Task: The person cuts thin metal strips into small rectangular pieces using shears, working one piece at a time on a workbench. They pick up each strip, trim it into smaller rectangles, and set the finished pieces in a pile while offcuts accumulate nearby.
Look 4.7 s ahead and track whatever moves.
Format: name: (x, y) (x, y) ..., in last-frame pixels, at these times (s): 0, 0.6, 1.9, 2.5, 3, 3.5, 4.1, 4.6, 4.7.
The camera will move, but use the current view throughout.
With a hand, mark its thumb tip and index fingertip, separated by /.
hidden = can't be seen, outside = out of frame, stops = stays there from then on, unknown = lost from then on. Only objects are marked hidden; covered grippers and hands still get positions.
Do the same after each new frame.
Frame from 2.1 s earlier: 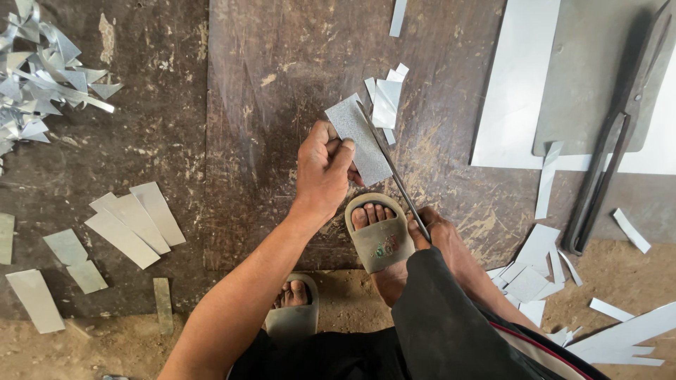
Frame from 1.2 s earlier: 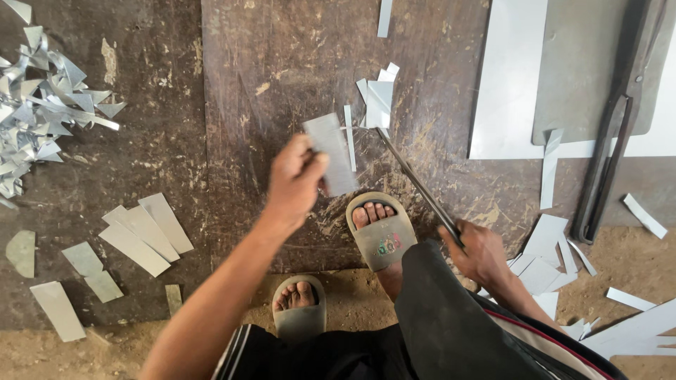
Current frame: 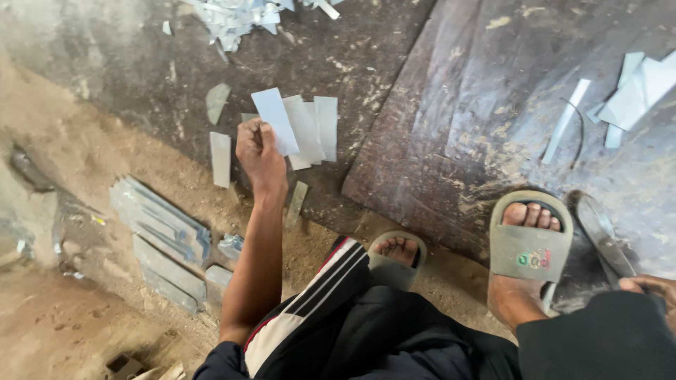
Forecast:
small rectangular metal template: (276, 121) (382, 176) (394, 223) (389, 221) (404, 253) (430, 240) (612, 105) (549, 159) (547, 158)
wide rectangular metal piece: hidden outside outside outside outside outside (666, 194) outside (653, 202)
left hand: (269, 123)/(270, 122) (381, 176)/(383, 176) (409, 218)/(396, 209) (396, 218)/(380, 209) (401, 254)/(401, 234) (426, 227)/(426, 215) (596, 90)/(596, 52) (521, 136)/(514, 125) (524, 134)/(516, 124)
right hand: (611, 274)/(609, 286) (608, 309)/(616, 309) outside outside outside outside (621, 186)/(629, 184) (595, 205)/(604, 203) (590, 207)/(598, 205)

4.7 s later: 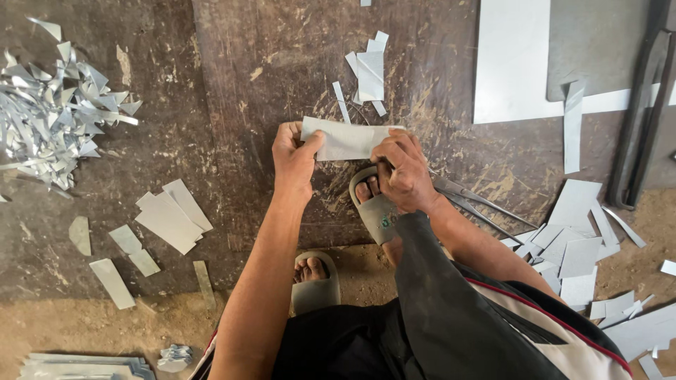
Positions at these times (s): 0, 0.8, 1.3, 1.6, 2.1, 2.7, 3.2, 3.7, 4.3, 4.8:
small rectangular metal template: (338, 141) (277, 93) (265, 90) (311, 125) (309, 138) stops
wide rectangular metal piece: (361, 140) (345, 132) (352, 15) (345, 124) (322, 130) (316, 131) stops
left hand: (319, 132)/(311, 129) (263, 104)/(260, 104) (243, 106)/(238, 107) (286, 120)/(284, 108) (289, 131)/(288, 122) (295, 131)/(289, 129) (293, 133)/(284, 129) (296, 135)/(281, 132) (294, 133)/(282, 132) (309, 133)/(307, 127)
right hand: (383, 158)/(377, 155) (373, 134)/(373, 131) (375, 13)/(384, 30) (369, 120)/(371, 126) (361, 124)/(365, 122) (332, 163)/(335, 144) (335, 160)/(339, 151) (336, 160)/(338, 134) stops

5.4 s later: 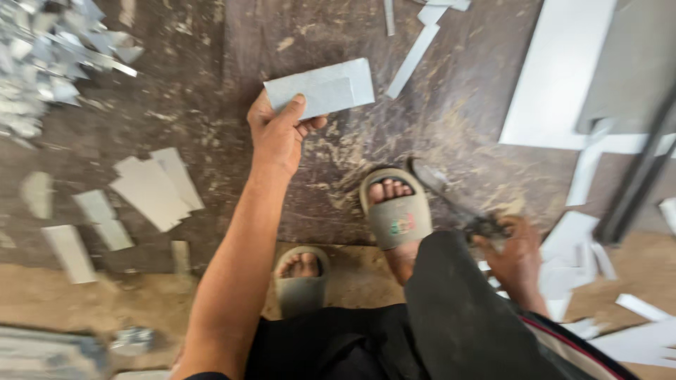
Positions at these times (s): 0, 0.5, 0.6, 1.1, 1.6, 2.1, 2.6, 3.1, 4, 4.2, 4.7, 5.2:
long-handled metal shears: (456, 206) (456, 198) (450, 192) (440, 199) (440, 148) (433, 139) (435, 137) (434, 129) hidden hidden (446, 195) (420, 178)
small rectangular metal template: (312, 98) (327, 93) (327, 92) (323, 96) (368, 85) (371, 85) (376, 84) (381, 95) (397, 164) (419, 148) (384, 127) (345, 97)
wide rectangular metal piece: (325, 87) (335, 82) (334, 83) (331, 85) (379, 71) (383, 74) (387, 74) (393, 85) (405, 159) (427, 145) (392, 123) (351, 93)
left hand: (300, 96)/(303, 85) (316, 90)/(316, 80) (315, 90)/(316, 80) (314, 93)/(311, 83) (355, 85)/(348, 75) (361, 88)/(353, 78) (364, 89)/(355, 76) (369, 100)/(364, 88) (400, 160)/(399, 125) (411, 153)/(408, 135) (374, 134)/(372, 125) (340, 104)/(338, 98)
right hand: (475, 235)/(499, 219) (488, 240)/(492, 232) (489, 240)/(490, 232) (476, 238)/(472, 230) (447, 204)/(440, 201) (437, 201)/(435, 194) (438, 198)/(440, 211) (436, 186)/(436, 197) (413, 173)/(412, 167) (426, 158)/(423, 148) (443, 184)/(455, 165) (460, 234)/(472, 229)

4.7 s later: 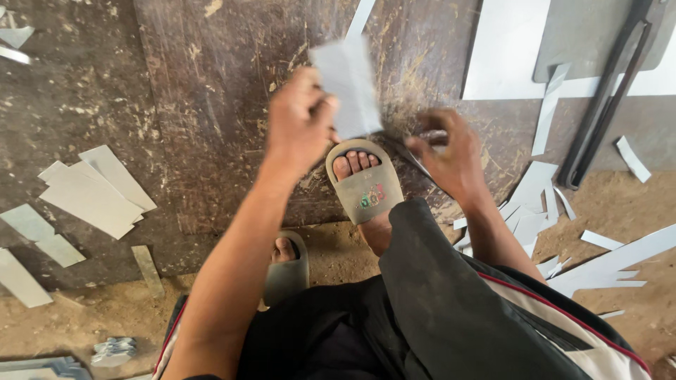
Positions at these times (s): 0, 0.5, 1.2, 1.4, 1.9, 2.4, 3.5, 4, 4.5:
long-handled metal shears: (412, 158) (386, 142) (396, 121) (394, 117) (387, 116) (378, 114) (377, 101) (391, 36) (427, 179)
small rectangular metal template: (340, 93) (292, 62) (285, 33) (298, 34) (305, 32) (303, 34) (335, 71) outside (92, 181)
wide rectangular metal piece: (348, 88) (299, 57) (292, 26) (305, 28) (311, 25) (310, 28) (343, 65) outside (98, 183)
left hand: (331, 102)/(327, 91) (288, 71)/(284, 64) (281, 44)/(275, 39) (295, 44)/(289, 36) (301, 44)/(294, 37) (303, 47)/(294, 40) (333, 75)/(331, 68) (335, 5)/outside (102, 185)/(103, 188)
right hand: (409, 147)/(419, 125) (430, 195)/(441, 188) (428, 194)/(420, 191) (421, 187)/(411, 181) (413, 182)/(408, 178) (404, 181)/(409, 188) (401, 170)/(401, 173) (409, 120)/(416, 144) (470, 190)/(482, 162)

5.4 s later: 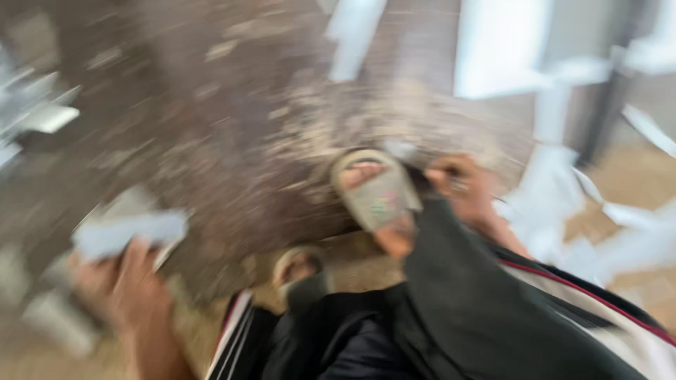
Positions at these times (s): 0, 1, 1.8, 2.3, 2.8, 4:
small rectangular metal template: (131, 233) (233, 228) (250, 230) (248, 225) (245, 220) (313, 112)
long wide metal strip: (634, 253) (634, 253) (662, 292) (667, 229) (675, 126) (482, 82)
left hand: (137, 240)/(113, 240) (243, 217)/(237, 210) (254, 217)/(247, 215) unknown
right hand: (432, 177)/(436, 172) (548, 247)/(550, 254) outside unknown

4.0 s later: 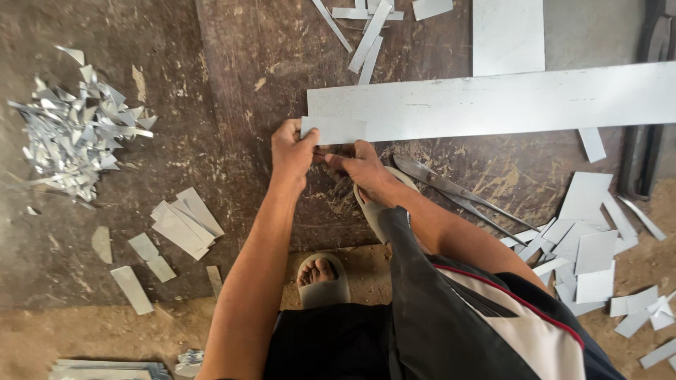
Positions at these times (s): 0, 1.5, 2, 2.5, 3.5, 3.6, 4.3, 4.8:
long-handled metal shears: (449, 188) (449, 188) (449, 188) (449, 188) (449, 188) (449, 188) (459, 195) (453, 205)
small rectangular metal template: (333, 131) (333, 118) (335, 117) (334, 118) (334, 123) (334, 123) (332, 117) (316, 131)
long wide metal strip: (491, 103) (452, 98) (475, 97) (491, 96) (461, 101) (460, 101) (496, 95) (494, 60)
left hand: (314, 127)/(312, 125) (312, 123)/(303, 119) (326, 110)/(324, 100) (324, 111)/(324, 96) (324, 115)/(322, 100) (324, 115)/(322, 100) (322, 108)/(324, 90) (304, 123)/(303, 104)
right hand: (326, 157)/(322, 157) (359, 133)/(357, 107) (361, 130)/(358, 108) (362, 131)/(357, 109) (360, 135)/(356, 112) (360, 135)/(356, 112) (483, 228)/(498, 219) (494, 245)/(503, 248)

